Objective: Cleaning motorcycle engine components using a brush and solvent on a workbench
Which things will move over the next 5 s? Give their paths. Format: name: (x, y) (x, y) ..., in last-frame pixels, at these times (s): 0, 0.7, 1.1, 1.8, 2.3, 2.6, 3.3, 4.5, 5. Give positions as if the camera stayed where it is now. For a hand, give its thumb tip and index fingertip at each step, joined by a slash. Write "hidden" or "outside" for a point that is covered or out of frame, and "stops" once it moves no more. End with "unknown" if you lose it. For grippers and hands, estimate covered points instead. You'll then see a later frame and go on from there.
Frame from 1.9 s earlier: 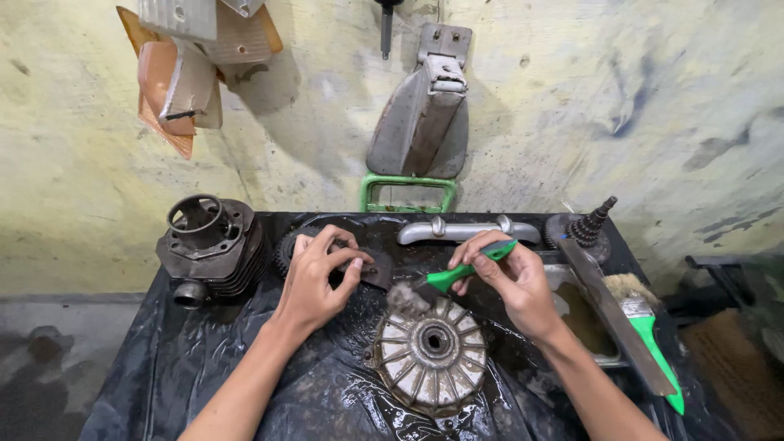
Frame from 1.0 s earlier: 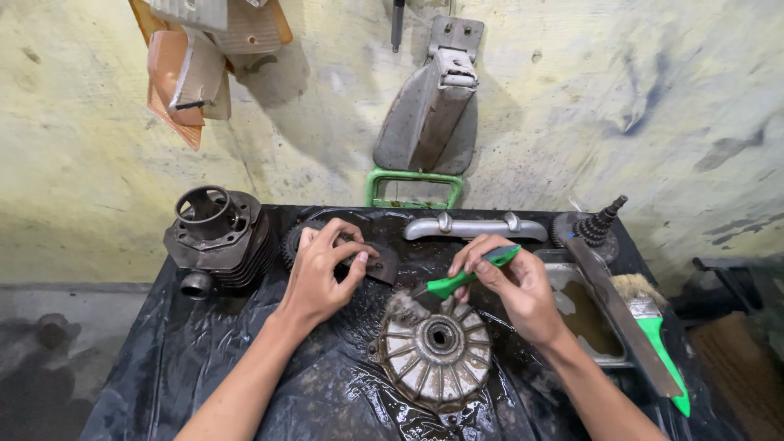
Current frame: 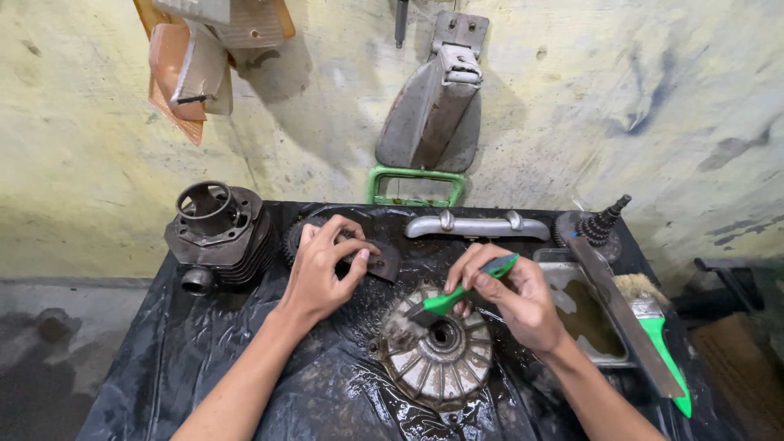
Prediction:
green-handled paintbrush with wet, dirty bristles: (447, 300) (452, 312) (435, 323) (439, 338) (449, 344) (453, 343) (474, 327) (500, 316) (507, 300)
right hand: (476, 273)/(465, 289) (474, 284)/(461, 298) (462, 294)/(452, 311) (458, 309)/(452, 319) (462, 305)/(457, 322) (469, 303)/(463, 320) (490, 288)/(483, 307) (512, 272)/(507, 293) (524, 258)/(516, 277)

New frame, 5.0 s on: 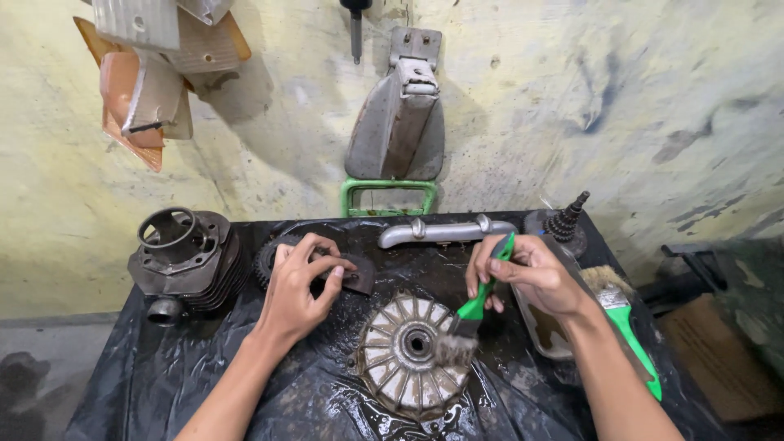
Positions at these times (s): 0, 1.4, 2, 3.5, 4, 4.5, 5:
green-handled paintbrush with wet, dirty bristles: (475, 304) (532, 250) (554, 241) (469, 277) (465, 257) (437, 262) (431, 275)
right hand: (488, 261)/(484, 281) (524, 231)/(523, 240) (559, 207)/(564, 229) (489, 229)/(481, 244) (488, 221)/(480, 229) (465, 232)/(456, 237) (460, 239)/(452, 246)

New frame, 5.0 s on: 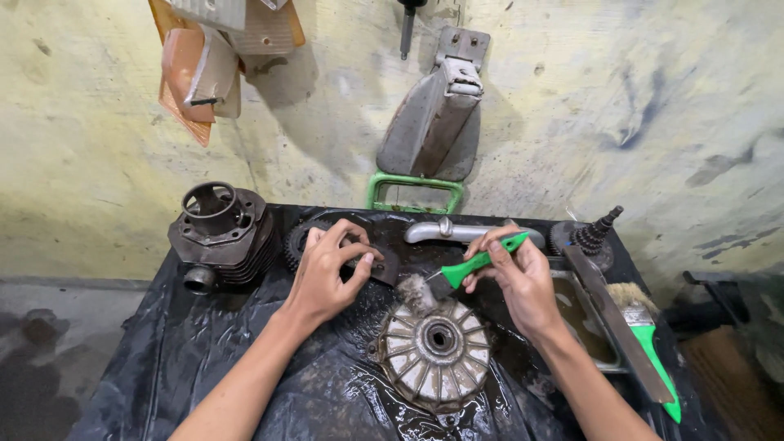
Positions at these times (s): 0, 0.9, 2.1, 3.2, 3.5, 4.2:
green-handled paintbrush with wet, dirty bristles: (461, 271) (452, 284) (437, 301) (442, 320) (443, 328) (452, 337)
right hand: (494, 238)/(484, 245) (489, 254)/(477, 264) (469, 296)/(462, 305) (474, 300)/(469, 296) (467, 296)/(464, 290) (466, 294)/(465, 274)

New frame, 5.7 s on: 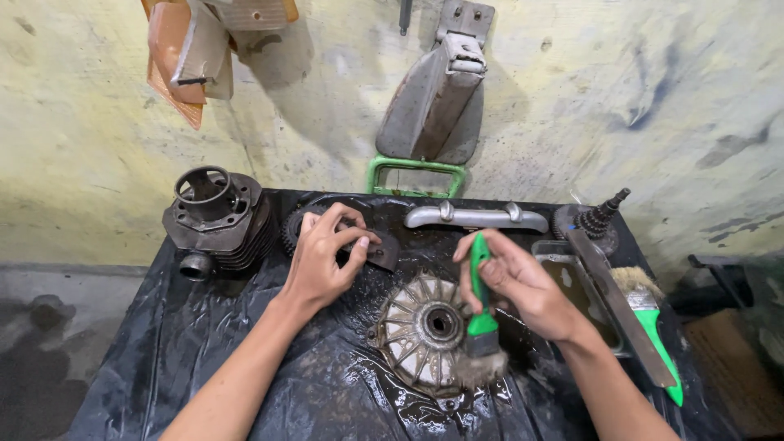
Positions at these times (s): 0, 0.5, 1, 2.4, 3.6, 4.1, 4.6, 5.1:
green-handled paintbrush with wet, dirty bristles: (481, 315) (485, 310) (498, 288) (506, 267) (488, 253) (478, 258) (473, 259) (474, 253)
right hand: (481, 258)/(453, 252) (482, 253)/(458, 251) (501, 237)/(483, 229) (525, 215)/(527, 204) (512, 224)/(526, 215) (505, 229)/(516, 222) stops

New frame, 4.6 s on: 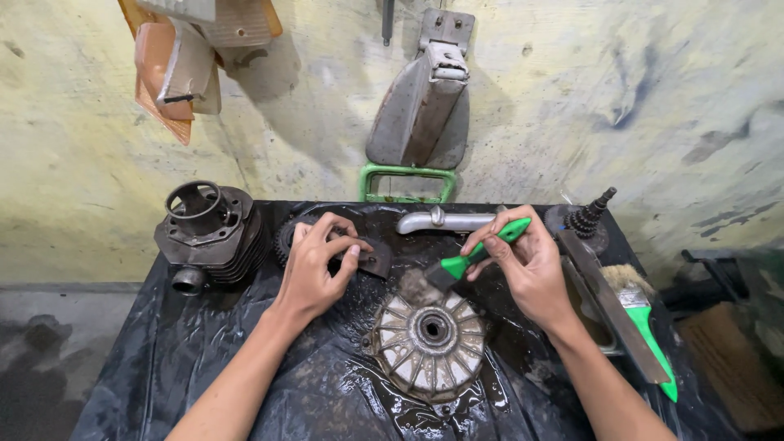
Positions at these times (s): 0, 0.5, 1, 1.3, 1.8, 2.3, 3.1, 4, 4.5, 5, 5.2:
green-handled paintbrush with wet, dirty bristles: (462, 262) (462, 255) (447, 256) (446, 255) (443, 273) (440, 273) (435, 285) (437, 291) (431, 310) (448, 309) (434, 327)
right hand: (489, 235)/(494, 229) (491, 233)/(498, 228) (473, 242)/(480, 236) (474, 242)/(481, 237) (469, 252)/(477, 246) (470, 247)/(478, 245) (462, 257)/(470, 253) (462, 263)/(469, 260) (452, 282)/(461, 276) (468, 274)/(473, 267) (449, 294)/(456, 284)

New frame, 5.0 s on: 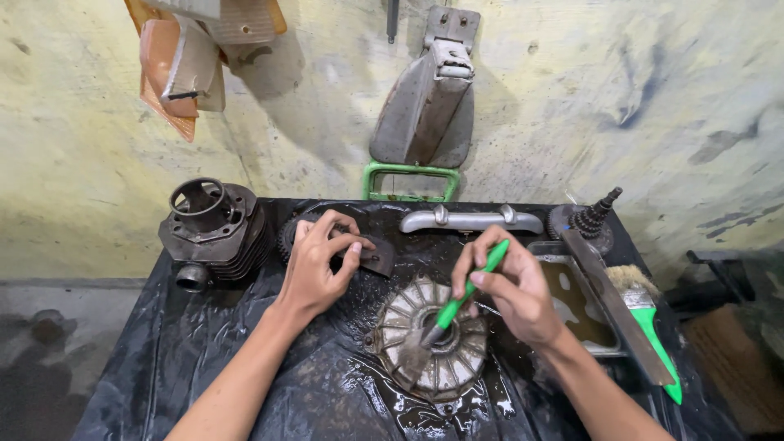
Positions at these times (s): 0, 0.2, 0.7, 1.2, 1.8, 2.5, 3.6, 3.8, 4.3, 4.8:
green-handled paintbrush with wet, dirty bristles: (452, 309) (437, 326) (465, 313) (457, 333) (479, 327) (502, 311) (509, 279) (506, 275) (500, 260) (512, 255)
right hand: (472, 274)/(477, 267) (453, 293)/(461, 284) (482, 271)/(486, 262) (467, 291)/(463, 275) (472, 280)/(461, 270) (487, 264)/(481, 255) (515, 230)/(513, 216) (515, 229)/(515, 215) (525, 216)/(527, 205) (533, 216)/(537, 207)

